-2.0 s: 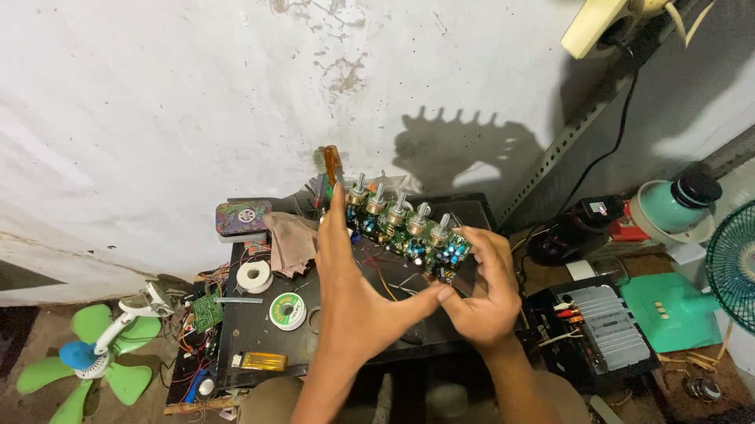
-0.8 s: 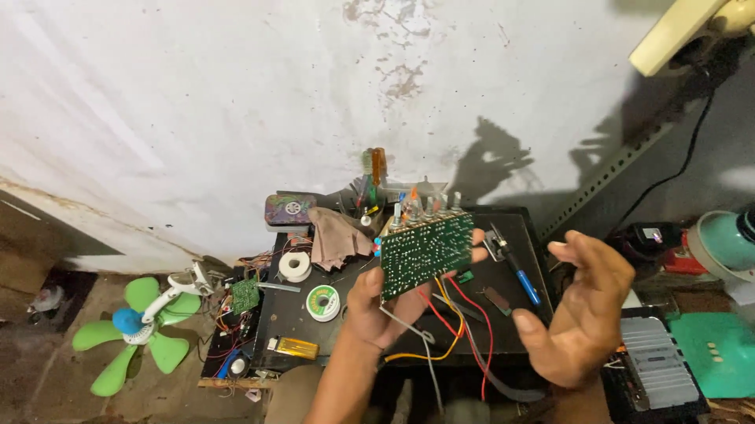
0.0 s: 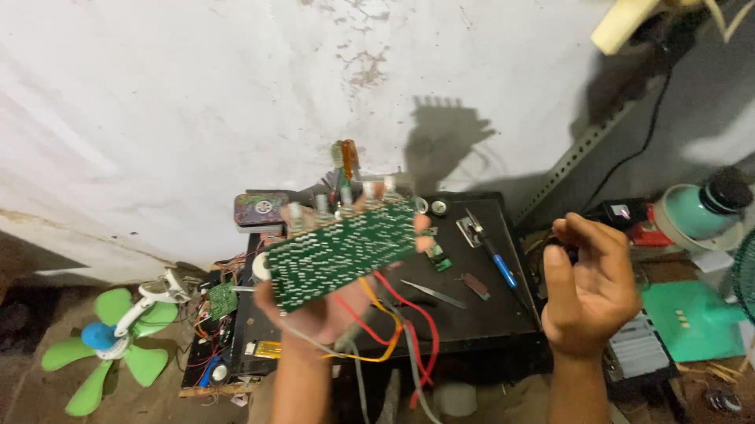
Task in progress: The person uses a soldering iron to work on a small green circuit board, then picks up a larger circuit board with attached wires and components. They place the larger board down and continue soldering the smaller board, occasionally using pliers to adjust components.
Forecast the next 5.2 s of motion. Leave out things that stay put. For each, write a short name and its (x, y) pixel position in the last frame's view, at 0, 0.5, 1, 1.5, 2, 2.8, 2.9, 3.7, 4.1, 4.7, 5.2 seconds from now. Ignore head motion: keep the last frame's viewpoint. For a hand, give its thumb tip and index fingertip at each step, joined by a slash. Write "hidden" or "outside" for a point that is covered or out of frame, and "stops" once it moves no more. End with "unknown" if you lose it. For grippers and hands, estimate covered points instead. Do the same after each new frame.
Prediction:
large circuit board with knobs and wires: (342, 251) (382, 265) (487, 270) (637, 370) outside outside outside (750, 402) outside outside (678, 328)
left hand: (260, 288)/(321, 209) (303, 286)/(438, 241) (511, 333)/(397, 205) (523, 390)/(541, 282) (543, 402)/(585, 319) (562, 366)/(561, 295) (584, 364)/(589, 336) (568, 337)/(579, 338) (574, 348)/(576, 333) (468, 282)/(481, 271) (433, 280)/(442, 271)
right hand: (558, 247)/(574, 220) (508, 253)/(510, 234) (525, 337)/(506, 279) (543, 280)/(535, 252) (596, 331)/(606, 327) outside outside outside outside (737, 393)/(735, 383) (663, 355)/(657, 353)

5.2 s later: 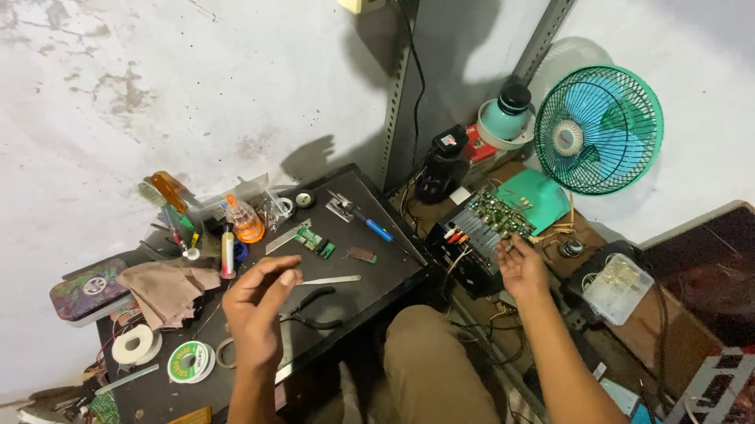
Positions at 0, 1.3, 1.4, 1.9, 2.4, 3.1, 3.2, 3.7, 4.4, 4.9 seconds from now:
large circuit board with knobs and wires: (500, 216) (493, 228) (495, 228) (474, 230) stops
small green circuit board: (314, 241) (314, 241) (314, 241) (314, 241) (307, 243) (308, 229) (311, 226) (290, 282) (278, 284) (279, 276)
left hand: (291, 274)/(298, 261) (249, 263)/(257, 252) (236, 261)/(243, 251) (203, 262)/(213, 252) (200, 258)/(208, 247) (200, 258)/(206, 245) (200, 257)/(206, 245) (243, 252)/(259, 239) (271, 272)/(290, 252) (277, 268)/(286, 248)
right hand: (515, 237)/(512, 237) (513, 244)/(518, 249) (512, 245)/(518, 251) (470, 228)/(476, 218) (326, 249)/(318, 245) (321, 230)/(314, 224) (324, 221)/(315, 216) (305, 267)/(296, 257) (293, 266)/(279, 263) (311, 256)/(306, 255)

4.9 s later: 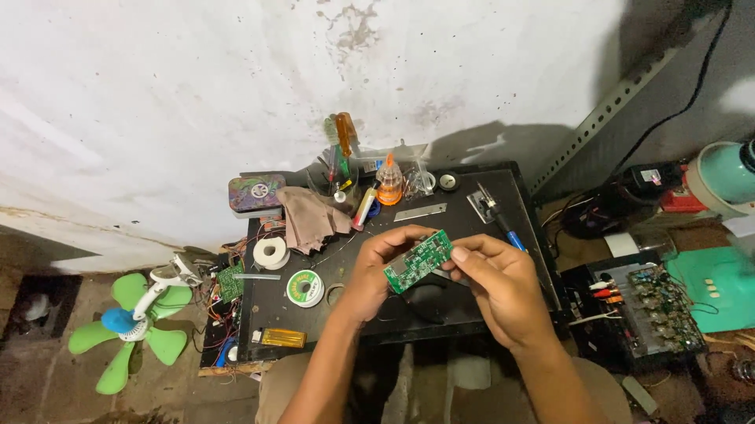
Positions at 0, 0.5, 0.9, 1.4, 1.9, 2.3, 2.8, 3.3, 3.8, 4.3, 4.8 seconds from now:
small green circuit board: (419, 261) (433, 267) (440, 268) (438, 266) (400, 253) (388, 250) (392, 244) (396, 238) (404, 244) stops
blue-handled soldering iron: (504, 226) (504, 226) (504, 226) (504, 226) (501, 226) (501, 223) (512, 212) (490, 246) (478, 250) stops
left hand: (424, 254)/(439, 237) (437, 255)/(435, 237) (439, 256)/(437, 244) (431, 248)/(442, 250) (398, 272)/(413, 227) (378, 282)/(401, 220) (386, 271)/(402, 221) (397, 239)/(406, 222) (404, 235)/(412, 228) stops
right hand: (456, 254)/(449, 250) (457, 245)/(446, 245) (458, 245)/(448, 247) (458, 244)/(447, 245) (508, 230)/(512, 227) (502, 232)/(516, 226) (518, 226)/(523, 220) (493, 260)/(494, 236) (481, 263)/(485, 239) stops

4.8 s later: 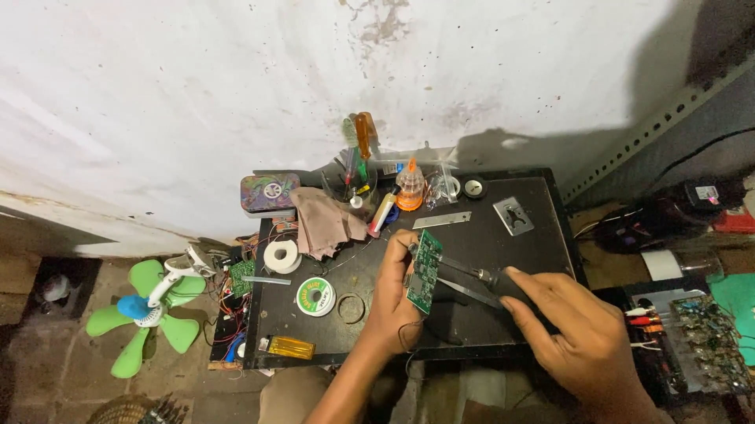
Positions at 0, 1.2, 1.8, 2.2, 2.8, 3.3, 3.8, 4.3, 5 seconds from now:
small green circuit board: (423, 271) (420, 273) (392, 263) (412, 273) (413, 277) (412, 277) (411, 278) (399, 270) (387, 263)
blue-handled soldering iron: (506, 284) (528, 271) (531, 265) (508, 287) (498, 292) (496, 291) (496, 292) (512, 294) (504, 293)
left hand: (422, 262)/(433, 252) (427, 275)/(435, 255) (401, 273)/(429, 251) (406, 280)/(425, 250) (399, 305)/(426, 256) (404, 293)/(428, 259) (402, 300)/(429, 258) (405, 282)/(422, 243) (397, 273)/(415, 244)
right hand: (508, 298)/(511, 271) (530, 286)/(536, 259) (529, 280)/(536, 255) (512, 307)/(516, 278) (501, 311)/(506, 278) (501, 311)/(504, 284) (500, 312)/(503, 285) (515, 307)/(519, 281) (511, 309)/(513, 281)

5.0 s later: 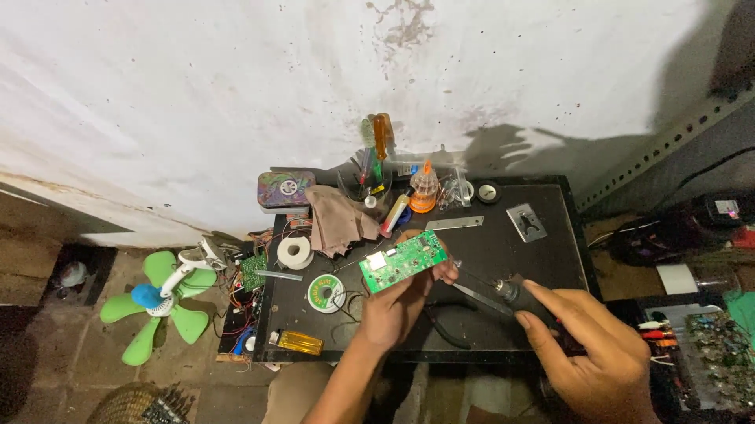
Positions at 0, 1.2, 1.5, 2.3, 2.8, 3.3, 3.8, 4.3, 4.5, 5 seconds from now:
small green circuit board: (402, 261) (421, 242) (411, 245) (408, 249) (422, 263) (442, 267) (440, 275) (485, 304) (485, 302) (486, 295)
blue-handled soldering iron: (519, 296) (548, 272) (536, 276) (529, 280) (536, 280) (544, 280) (542, 285) (518, 282) (510, 286) (515, 281)
left hand: (412, 272)/(430, 244) (425, 243)/(429, 230) (419, 251)/(434, 236) (429, 258)/(429, 238) (447, 271)/(448, 244) (424, 265)/(434, 239) (444, 270)/(447, 244) (474, 298)/(473, 298) (475, 297)/(481, 297) (477, 286)/(488, 278)
right hand: (524, 312)/(528, 284) (549, 287)/(557, 263) (540, 293)/(547, 269) (530, 297)/(535, 271) (541, 297)/(548, 272) (549, 298)/(555, 272) (547, 302)/(552, 274) (491, 340)/(508, 250) (487, 340)/(497, 255) (493, 322)/(509, 247)

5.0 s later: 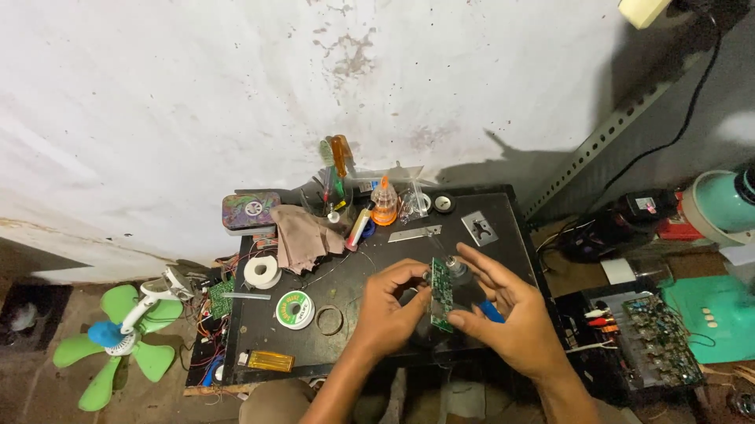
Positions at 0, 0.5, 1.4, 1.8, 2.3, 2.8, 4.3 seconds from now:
small green circuit board: (441, 293) (390, 273) (380, 280) stops
blue-handled soldering iron: (465, 278) (486, 281) (467, 287) stops
left hand: (432, 285)/(442, 277) (390, 278)/(403, 259) (390, 286)/(391, 256) (395, 289)/(394, 259) (391, 290)/(394, 260) (390, 293)/(394, 260) (390, 299)/(398, 262)
right hand: (448, 317)/(459, 248) (488, 298)/(483, 268) (467, 303)/(476, 273) stops

